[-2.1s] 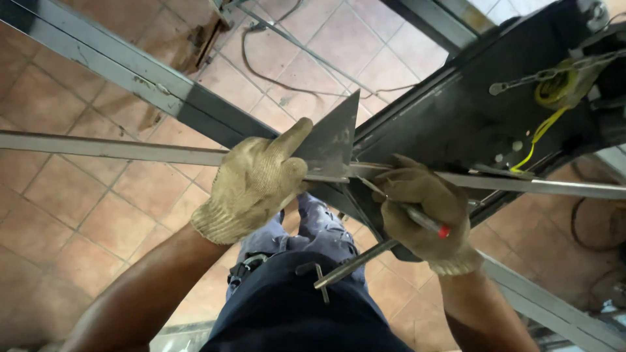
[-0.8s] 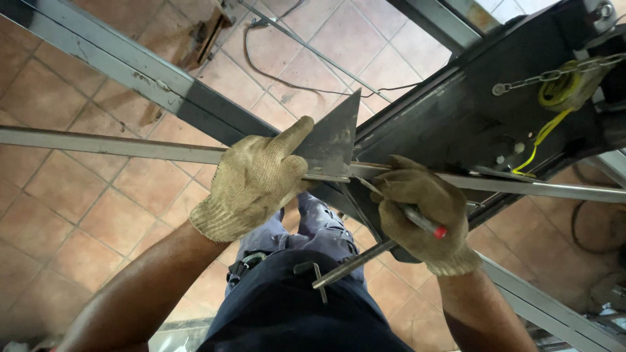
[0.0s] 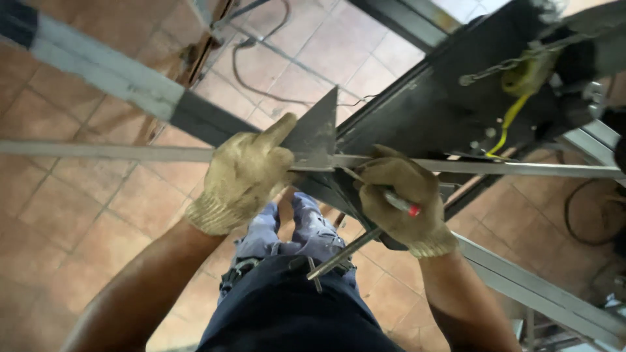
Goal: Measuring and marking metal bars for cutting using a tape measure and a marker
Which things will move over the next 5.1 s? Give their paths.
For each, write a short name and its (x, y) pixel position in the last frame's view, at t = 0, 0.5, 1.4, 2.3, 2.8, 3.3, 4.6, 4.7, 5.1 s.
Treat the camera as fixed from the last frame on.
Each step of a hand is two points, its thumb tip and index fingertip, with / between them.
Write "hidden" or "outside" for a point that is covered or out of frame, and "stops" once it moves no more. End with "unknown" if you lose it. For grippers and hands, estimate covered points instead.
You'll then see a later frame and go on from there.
triangular metal square: (314, 135) (421, 96) (448, 117) stops
metal scriber with red cap: (389, 197) (520, 145) (563, 347) outside outside outside outside outside outside
yellow tape measure: (525, 74) (525, 74) (455, 243) (495, 315) outside outside outside outside outside
left hand: (287, 168)/(279, 168) (394, 118)/(393, 98) (515, 346)/(568, 271) outside outside outside outside outside outside
right hand: (362, 185)/(361, 168) (511, 128)/(533, 124) (548, 316)/(535, 298) outside outside outside outside outside outside

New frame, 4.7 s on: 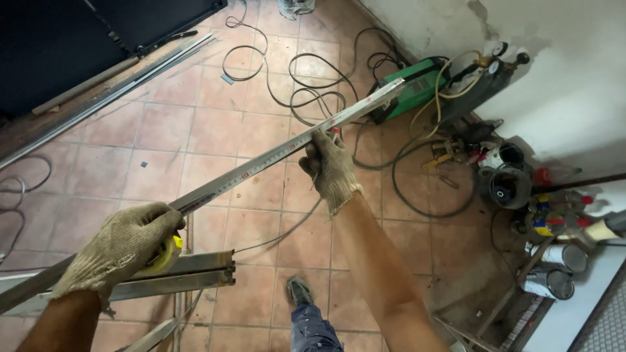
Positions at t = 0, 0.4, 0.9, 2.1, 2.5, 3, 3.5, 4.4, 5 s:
metal scriber with red cap: (335, 134) (293, 211) outside outside outside outside outside outside outside
yellow tape measure: (161, 254) (128, 263) outside outside outside outside outside outside outside
left hand: (174, 217)/(184, 233) (141, 221)/(138, 241) outside outside outside outside outside outside outside
right hand: (316, 130)/(321, 139) (286, 174)/(270, 188) outside outside outside outside outside outside outside

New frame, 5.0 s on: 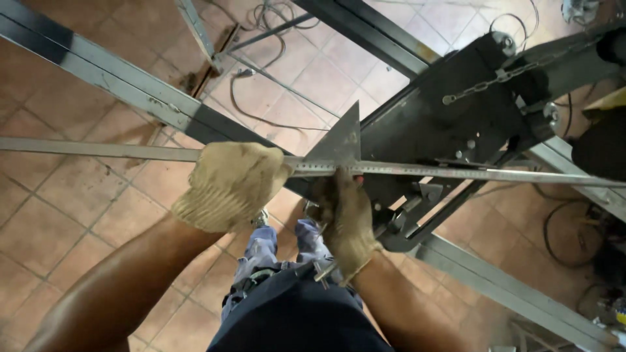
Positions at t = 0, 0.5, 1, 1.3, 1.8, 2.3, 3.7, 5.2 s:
triangular metal square: (339, 145) (333, 144) (326, 140) (326, 139) (326, 139) (326, 139) (324, 136) (326, 133)
metal scriber with red cap: (357, 182) (344, 181) (339, 176) (341, 176) (340, 178) (341, 178) (339, 175) (341, 172)
yellow tape measure: (249, 196) (224, 197) (223, 204) stops
left hand: (275, 166)/(259, 182) (240, 169)/(223, 183) (235, 167)/(219, 183) (248, 171)/(221, 179) (235, 181)/(233, 169) (258, 167)/(239, 163) (246, 167)/(229, 172) (232, 172)/(218, 183)
right hand: (339, 165)/(329, 180) (326, 164)/(312, 184) (322, 163)/(309, 199) (321, 159)/(308, 202) (321, 163)/(308, 205) (322, 166)/(305, 199) (320, 163)/(305, 202) (323, 158)/(304, 197)

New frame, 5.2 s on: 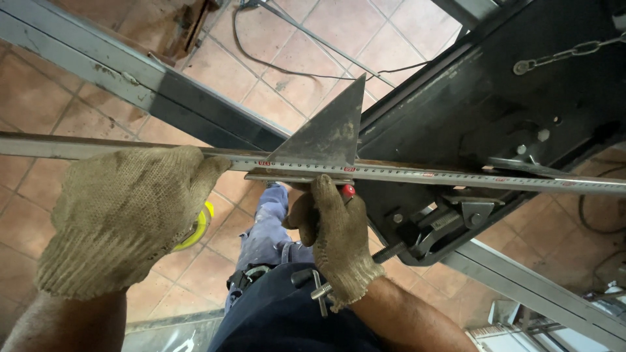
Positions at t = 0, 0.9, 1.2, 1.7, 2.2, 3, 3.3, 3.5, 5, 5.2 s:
triangular metal square: (329, 135) (330, 134) (331, 134) (327, 136) (325, 139) (358, 77) hidden hidden (325, 155) (326, 147)
metal scriber with red cap: (346, 194) (348, 194) (348, 192) (343, 192) (341, 194) hidden hidden hidden (365, 232) (463, 311)
yellow tape measure: (194, 224) (196, 224) (196, 223) (187, 225) (174, 217) (343, 227) (348, 207) (363, 227) (465, 124) (465, 124)
left hand: (202, 184)/(187, 197) (194, 187)/(179, 206) (193, 183)/(178, 205) (183, 179)/(167, 207) (172, 180)/(217, 165) (424, 235)/(396, 214) (413, 172)/(384, 183) (485, 186)/(440, 189) (280, 165)/(303, 162) (277, 170)/(303, 159)
right hand: (322, 174)/(295, 223) (323, 173)/(295, 224) (320, 172)/(294, 204) (317, 174)/(290, 190) (319, 174)/(296, 203) (316, 177)/(308, 199) (309, 178)/(297, 198) (305, 172)/(292, 190) (329, 215)/(311, 218) (423, 266)/(402, 254)

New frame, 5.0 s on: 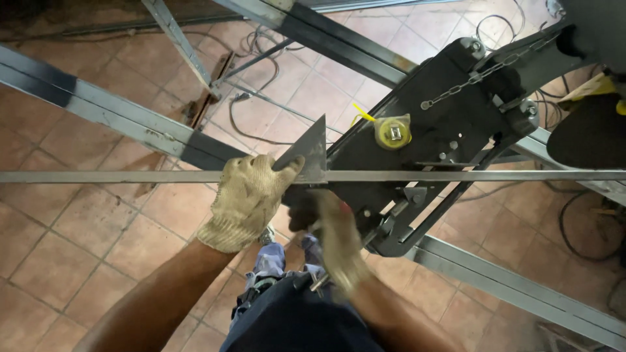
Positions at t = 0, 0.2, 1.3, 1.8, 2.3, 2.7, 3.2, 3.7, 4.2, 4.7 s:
metal scriber with red cap: (342, 210) (409, 236) (366, 197) (362, 200) (364, 198) (362, 194) (363, 202) (369, 206) (372, 194) (379, 202)
left hand: (279, 166)/(294, 163) (277, 174)/(294, 163) (281, 175)/(292, 167) (279, 176)/(292, 170) (280, 177)/(291, 173) (280, 173)/(293, 169) (280, 171)/(293, 167) (281, 173)/(292, 168) (283, 174)/(293, 170) (282, 176)/(287, 178)
right hand: (316, 198)/(304, 208) (378, 211)/(365, 208) (352, 189)/(351, 186) (350, 193)/(351, 194) (352, 188)/(352, 191) (352, 185)/(352, 188) (352, 187)/(353, 195) (356, 188)/(357, 199) (360, 183)/(359, 191) (374, 182)/(370, 194)

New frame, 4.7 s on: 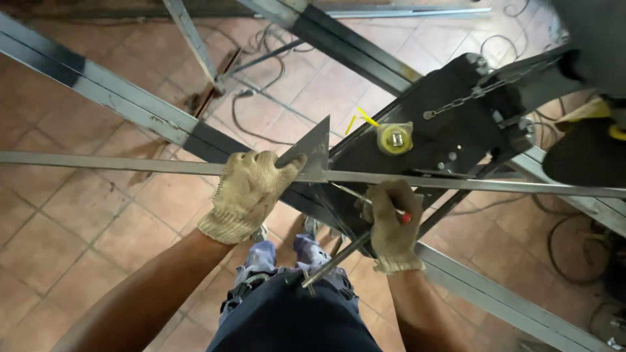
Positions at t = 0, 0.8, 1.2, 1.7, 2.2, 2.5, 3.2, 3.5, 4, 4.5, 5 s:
triangular metal square: (311, 154) (334, 200) (369, 174) (391, 178) (410, 213) (399, 210) (398, 212) (391, 216) (369, 222) stops
metal scriber with red cap: (377, 204) (387, 193) (402, 152) (428, 180) (447, 221) (434, 214) (436, 213) (441, 218) (418, 219) stops
long thin metal bar: (311, 175) (311, 175) (311, 175) (311, 175) (311, 175) (311, 175) (311, 175) (311, 175) (353, 182) (356, 181) (346, 181)
left hand: (283, 172)/(288, 174) (332, 211)/(335, 175) (349, 159)/(345, 151) (366, 185)/(369, 174) (384, 222)/(388, 207) (383, 220)/(389, 206) (383, 223)/(383, 210) (366, 224)/(362, 208) (325, 190)/(325, 172) (333, 188)/(322, 179) (321, 189)/(320, 173)
right hand: (373, 184)/(368, 196) (356, 199)/(364, 178) (377, 164)/(377, 140) (405, 177)/(408, 160) (424, 224)/(427, 207) (413, 218)/(417, 205) (409, 211)/(415, 201) (414, 213)/(420, 203) (396, 216)/(402, 206) (392, 216)/(397, 206) (392, 218)/(397, 211)

